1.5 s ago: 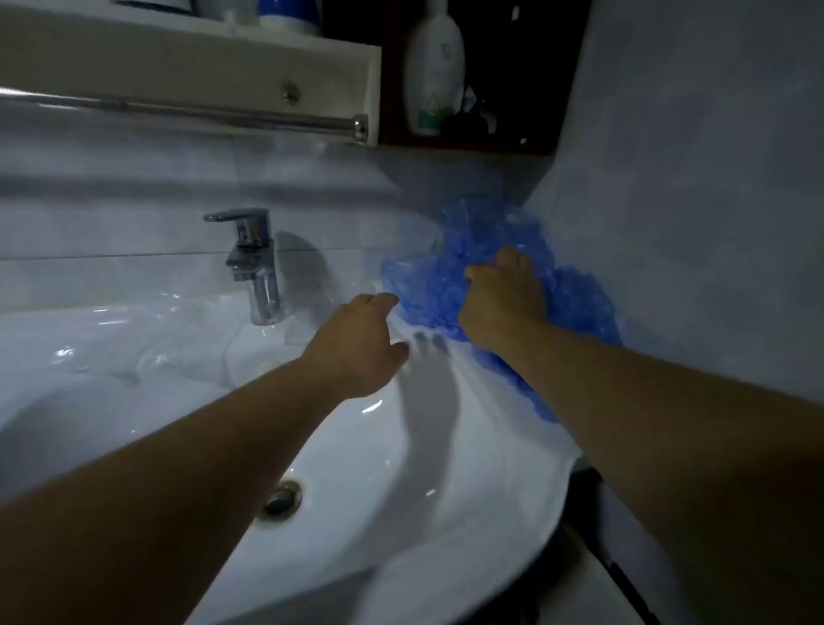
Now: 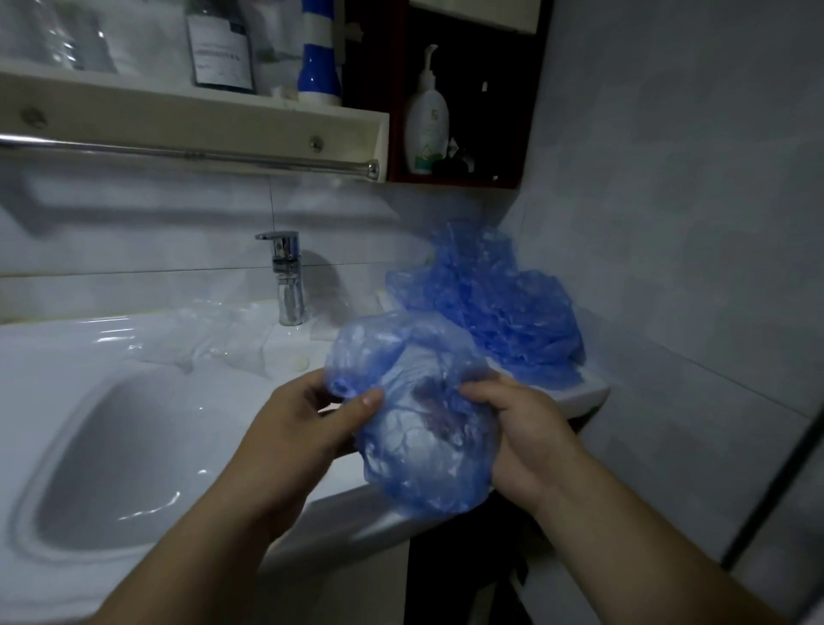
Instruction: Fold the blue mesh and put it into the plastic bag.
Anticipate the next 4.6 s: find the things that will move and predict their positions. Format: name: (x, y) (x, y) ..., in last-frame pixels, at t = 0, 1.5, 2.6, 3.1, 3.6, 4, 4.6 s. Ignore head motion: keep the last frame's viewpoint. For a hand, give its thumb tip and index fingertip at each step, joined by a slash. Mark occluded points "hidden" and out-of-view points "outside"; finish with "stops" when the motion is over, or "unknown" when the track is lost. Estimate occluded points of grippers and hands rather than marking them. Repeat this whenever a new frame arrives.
blue plastic mesh cover: (415, 410) (326, 581) (333, 480) (325, 502) (343, 504) (329, 507) (339, 519)
left hand: (377, 384)/(383, 381) (241, 585)/(267, 559) (259, 479)/(256, 517) (241, 506)/(231, 474) (345, 499)/(340, 471) (338, 525)/(345, 509) (352, 560)/(325, 461)
right hand: (451, 397)/(450, 378) (396, 549)/(370, 537) (402, 450)/(405, 464) (403, 472)/(389, 452) (408, 476)/(402, 474) (300, 516)/(284, 469) (332, 563)/(326, 448)

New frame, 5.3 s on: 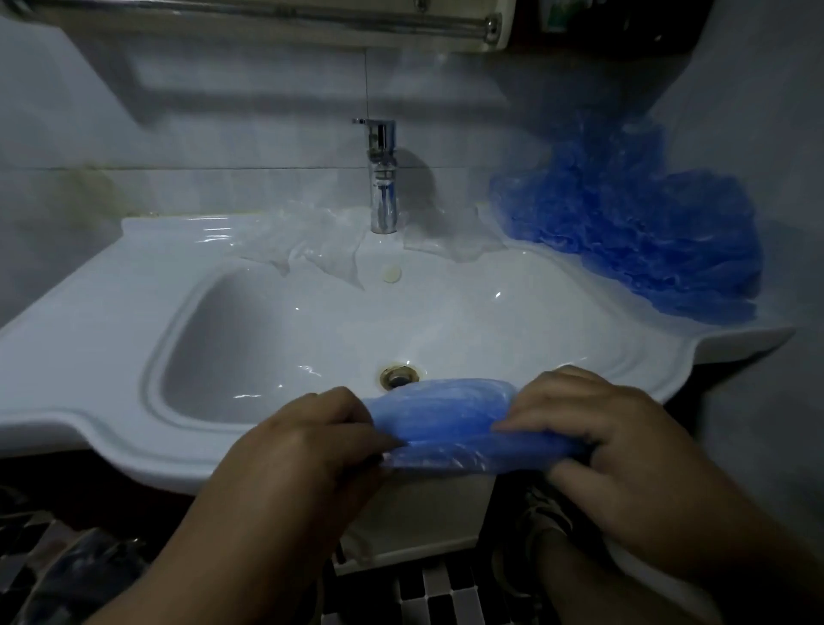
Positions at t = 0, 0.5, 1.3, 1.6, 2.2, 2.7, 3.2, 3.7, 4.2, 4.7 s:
blue plastic mesh cover: (444, 428) (431, 411) (451, 411) (448, 420) (421, 423) (452, 421) (446, 418) (419, 421) (464, 416) (428, 425)
left hand: (400, 462)/(408, 428) (348, 398)/(359, 391) (479, 453)/(438, 390) (474, 468)/(447, 426) (407, 479)/(374, 408) (433, 478)/(438, 455) (417, 386)/(412, 393) (360, 384)/(306, 392) (479, 516)/(465, 426) (431, 507)/(412, 374)
right hand: (547, 463)/(489, 432) (532, 368)/(509, 349) (517, 372)/(503, 364) (425, 416)/(406, 354) (448, 463)/(453, 363) (510, 443)/(498, 433) (495, 384)/(494, 411) (481, 393)/(479, 404) (499, 397)/(480, 386) (498, 483)/(450, 374)

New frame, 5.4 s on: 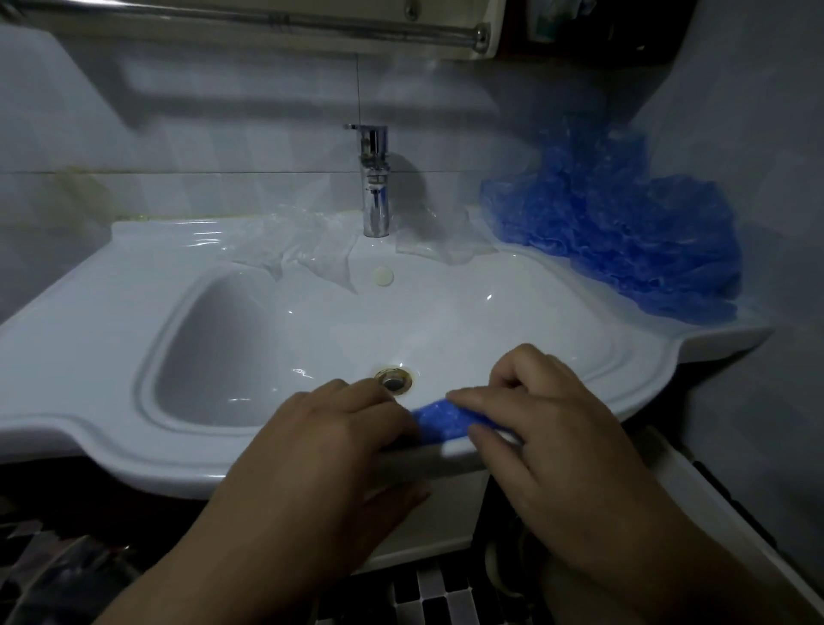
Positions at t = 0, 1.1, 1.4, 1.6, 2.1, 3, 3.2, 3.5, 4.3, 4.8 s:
blue plastic mesh cover: (440, 420) (449, 473) (459, 430) (457, 439) (456, 427) (454, 410) (450, 416) (448, 405) stops
left hand: (430, 499)/(423, 458) (440, 477)/(477, 444) (474, 485)/(479, 446) (459, 474)/(474, 439) (446, 445)/(472, 435) (415, 489)/(448, 470) (428, 475)/(457, 418) (441, 426)/(445, 388) (447, 413)/(443, 442) (445, 408)/(432, 409)
right hand: (471, 424)/(444, 393) (462, 558)/(449, 531) (447, 485)/(468, 527) (453, 503)/(487, 512) (456, 487)/(459, 487) (461, 458)/(459, 456) (462, 450)/(461, 447) (451, 427)/(457, 416) (461, 407)/(478, 441) (431, 443)/(429, 419)

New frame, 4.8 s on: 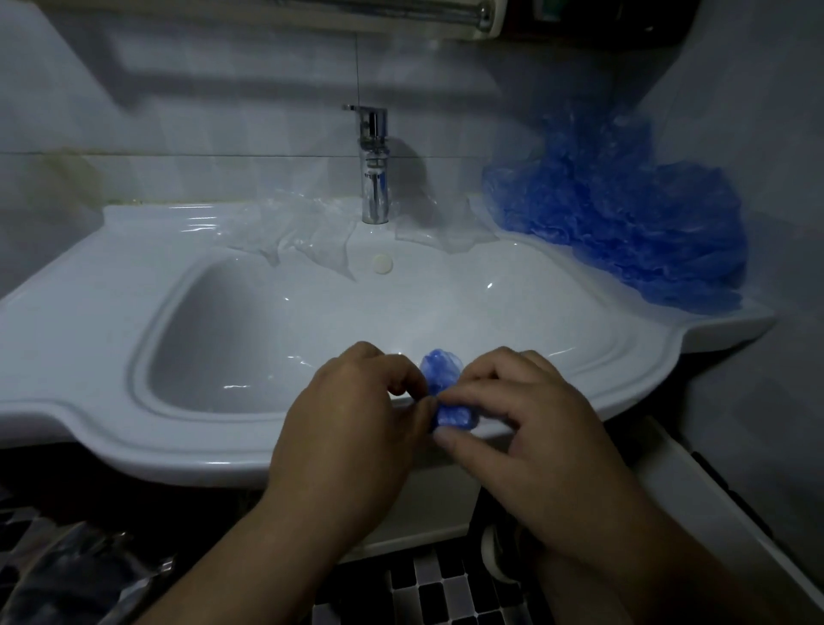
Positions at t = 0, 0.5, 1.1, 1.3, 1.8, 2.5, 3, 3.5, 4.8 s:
blue plastic mesh cover: (445, 390) (448, 405) (447, 407) (451, 407) (464, 408) (492, 271) (537, 266) (577, 253) (466, 308)
clear plastic bag: (443, 224) (443, 224) (443, 224) (443, 224) (443, 224) (443, 224) (451, 214) (474, 203) (436, 329)
left hand: (445, 396)/(432, 396) (447, 415)/(430, 441) (447, 433)/(442, 422) (439, 391)/(430, 413) (444, 399)/(448, 396) (466, 303)/(463, 293) (474, 225)/(442, 233) (442, 209)/(438, 202) (447, 331)/(434, 337)
right hand: (431, 430)/(429, 407) (459, 406)/(459, 400) (454, 416)/(453, 418) (461, 393)/(468, 418) (430, 408)/(430, 407) (484, 274)/(483, 296) (527, 273)/(528, 296) (565, 259)/(557, 277) (471, 309)/(441, 310)

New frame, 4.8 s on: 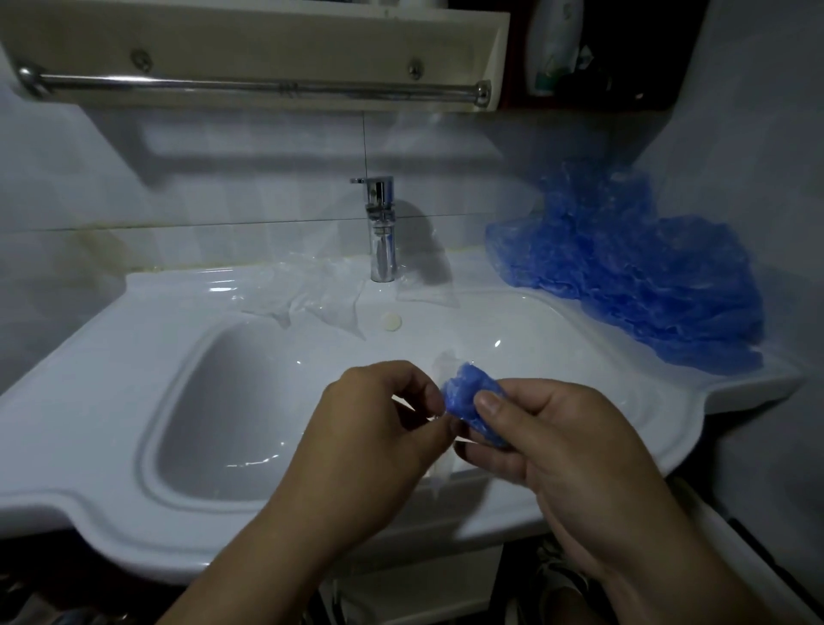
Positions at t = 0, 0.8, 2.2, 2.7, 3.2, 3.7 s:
blue plastic mesh cover: (474, 399) (487, 438) (456, 456) (170, 352) (124, 378) (124, 378)
clear plastic bag: (444, 412) (489, 406) (493, 452) (163, 336) (140, 372) (140, 372)
left hand: (456, 413)/(442, 421) (475, 390)/(480, 401) (476, 458)/(465, 396) (179, 298)/(139, 312) (288, 291)/(241, 250) (569, 339)/(543, 279)
right hand: (479, 393)/(448, 393) (477, 415)/(460, 446) (484, 401)/(474, 426) (564, 379)/(551, 349) (567, 373)/(558, 354) (691, 274)/(678, 260)

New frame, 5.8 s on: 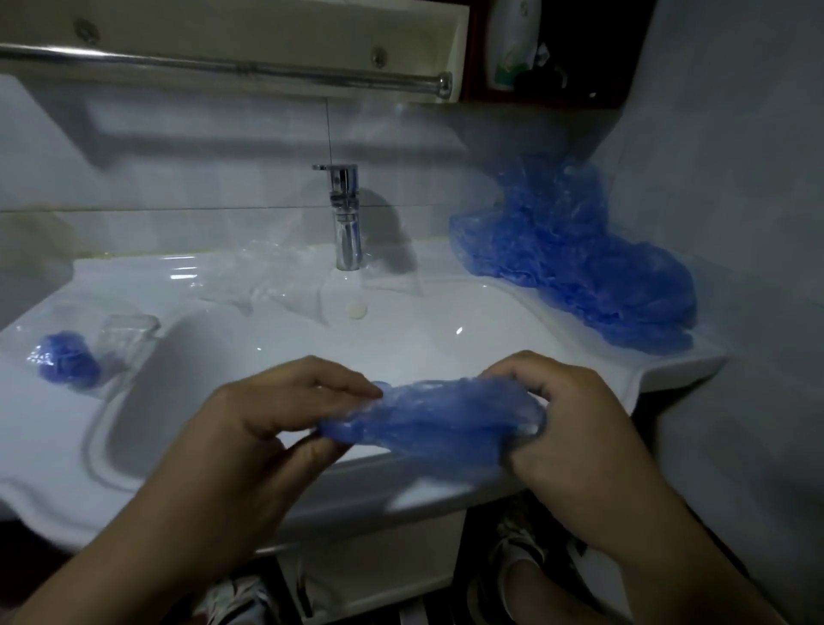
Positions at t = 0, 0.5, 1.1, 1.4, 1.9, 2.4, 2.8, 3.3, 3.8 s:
blue plastic mesh cover: (438, 420) (452, 495) (423, 435) (411, 444) (452, 448) (432, 474) (447, 462) (442, 459) (410, 456)
left hand: (376, 437)/(405, 404) (402, 505)/(411, 494) (354, 431)/(340, 400) (350, 441)/(322, 349) (463, 484)/(451, 411) (450, 518)/(437, 407) (425, 511)/(420, 458) (395, 489)/(397, 453) (359, 449)/(333, 419)
right hand: (489, 444)/(469, 405) (549, 497)/(500, 490) (500, 409)/(506, 345) (493, 428)/(480, 390) (443, 390)/(439, 308) (445, 459)/(431, 435) (473, 554)/(432, 395) (498, 455)/(475, 452) (480, 412)/(471, 368)

